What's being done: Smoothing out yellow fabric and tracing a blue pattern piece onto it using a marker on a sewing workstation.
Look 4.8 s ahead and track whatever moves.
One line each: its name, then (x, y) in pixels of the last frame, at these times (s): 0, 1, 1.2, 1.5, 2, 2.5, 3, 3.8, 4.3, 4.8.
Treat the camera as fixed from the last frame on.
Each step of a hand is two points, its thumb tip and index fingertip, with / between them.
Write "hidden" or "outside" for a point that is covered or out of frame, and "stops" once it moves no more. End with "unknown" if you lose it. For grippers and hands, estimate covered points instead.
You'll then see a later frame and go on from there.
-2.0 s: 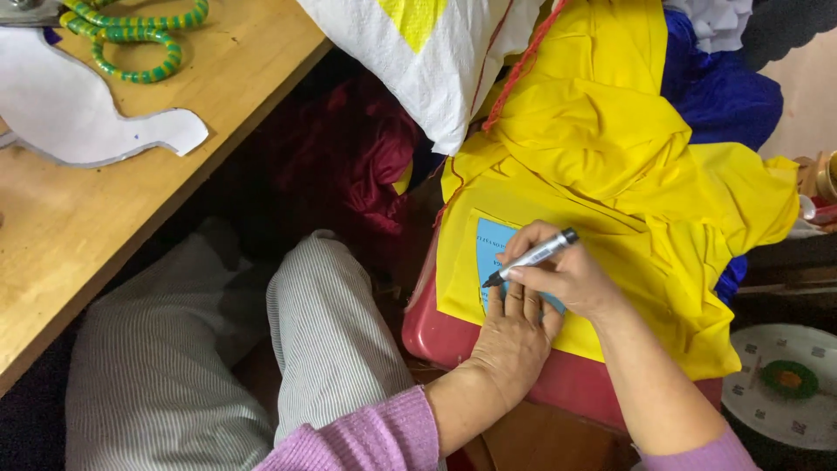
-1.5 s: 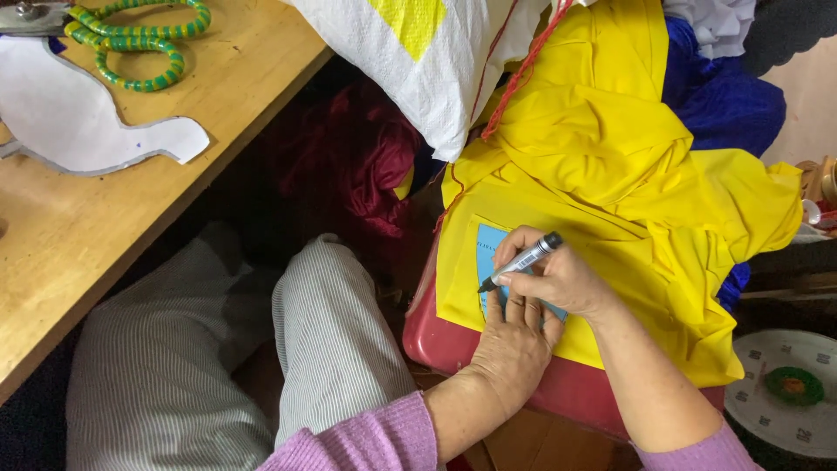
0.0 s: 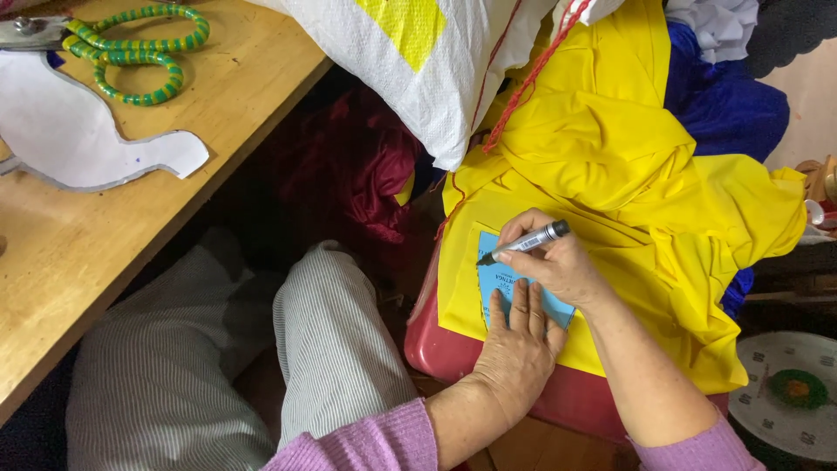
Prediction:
black and silver marker: (524, 243) (528, 219) (531, 215) (530, 219) (536, 216) (534, 216) (599, 244) (541, 227) stops
left hand: (535, 352)/(547, 313) (535, 351)/(545, 314) (534, 352)/(544, 315) (539, 348)/(544, 316) (537, 351)/(545, 315) (540, 348)/(547, 314) (519, 321)/(527, 311) (514, 317)/(509, 260) (506, 313)/(507, 260) (514, 316)/(508, 262)
right hand: (503, 255)/(509, 245) (503, 228)/(513, 217) (508, 222)/(521, 209) (504, 227)/(515, 216) (509, 223)/(522, 213) (507, 223)/(518, 212) (575, 237)/(589, 234) (518, 226)/(530, 217) stops

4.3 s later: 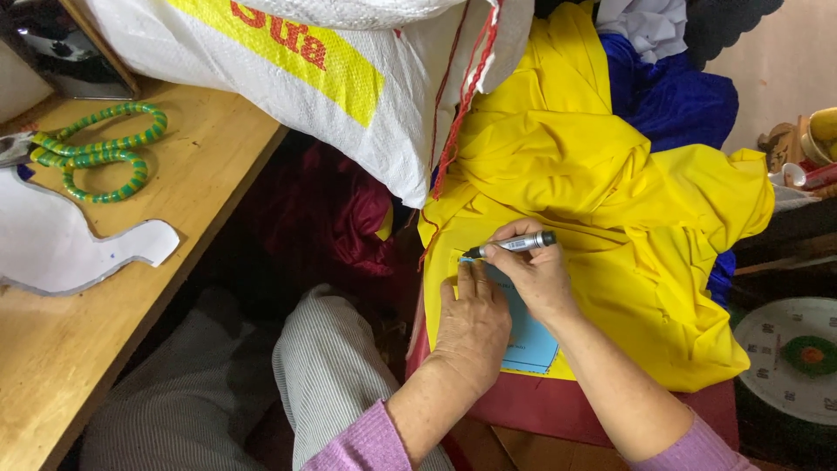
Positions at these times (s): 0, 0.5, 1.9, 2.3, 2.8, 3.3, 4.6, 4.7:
black and silver marker: (511, 245) (510, 247) (525, 353) (525, 359) (528, 365) (533, 373) (703, 384) (696, 368)
left hand: (494, 335)/(487, 284) (502, 338)/(488, 286) (472, 312)/(477, 292) (473, 310)/(479, 289) (471, 313)/(477, 292) (473, 312)/(478, 291) (493, 369)/(526, 340) (492, 369)/(525, 341)
right hand: (488, 248)/(498, 240) (486, 251)/(497, 242) (493, 351)/(508, 347) (491, 357)/(506, 353) (496, 362)/(510, 361) (499, 370)/(512, 370) (700, 377)/(702, 374) (695, 364)/(699, 358)

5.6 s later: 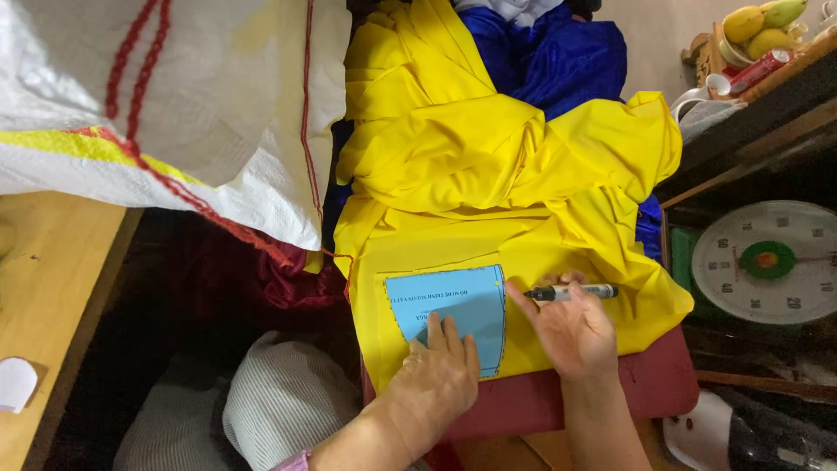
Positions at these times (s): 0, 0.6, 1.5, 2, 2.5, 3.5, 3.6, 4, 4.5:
black and silver marker: (572, 292) (571, 294) (596, 297) (599, 298) (574, 318) outside outside outside (69, 363)
blue paper pattern piece: (451, 311) (451, 311) (467, 326) (443, 444) outside outside outside outside outside
left hand: (438, 366)/(471, 336) (427, 327)/(405, 286) (409, 316)/(425, 312) unknown
right hand: (572, 285)/(573, 285) (570, 290)/(567, 284) (607, 292)/(595, 283) (614, 295)/(603, 281) (570, 311)/(567, 301) outside outside outside outside

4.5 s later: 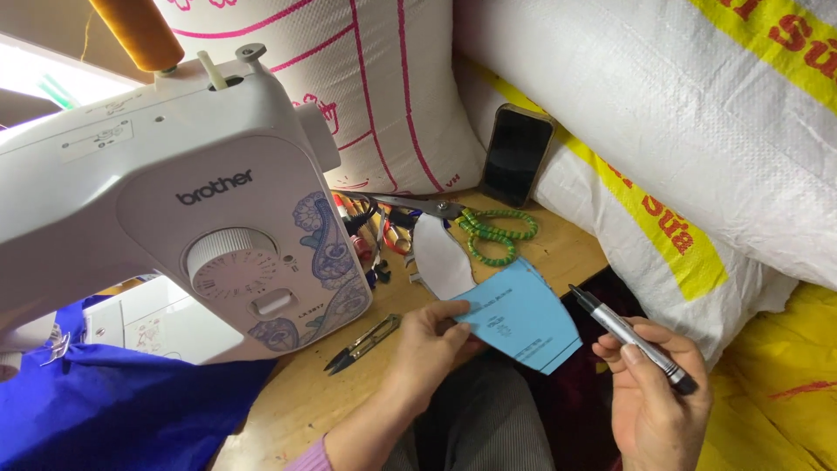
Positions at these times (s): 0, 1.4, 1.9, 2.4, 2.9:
black and silver marker: (632, 339) (553, 365) (501, 375) (465, 362) (375, 239)
blue paper pattern piece: (521, 315) (534, 282) stops
black marker cap: hidden (464, 287) (460, 343) (429, 343) (364, 210)
left hand: (465, 322)/(470, 308) (462, 287)/(463, 271) (456, 306)/(449, 350) (415, 315)/(427, 329) (423, 372)/(420, 336)
right hand: (629, 351)/(639, 334) (547, 382)/(554, 368) (491, 388)/(504, 366) (468, 365)/(462, 350) (469, 231)/(460, 216)

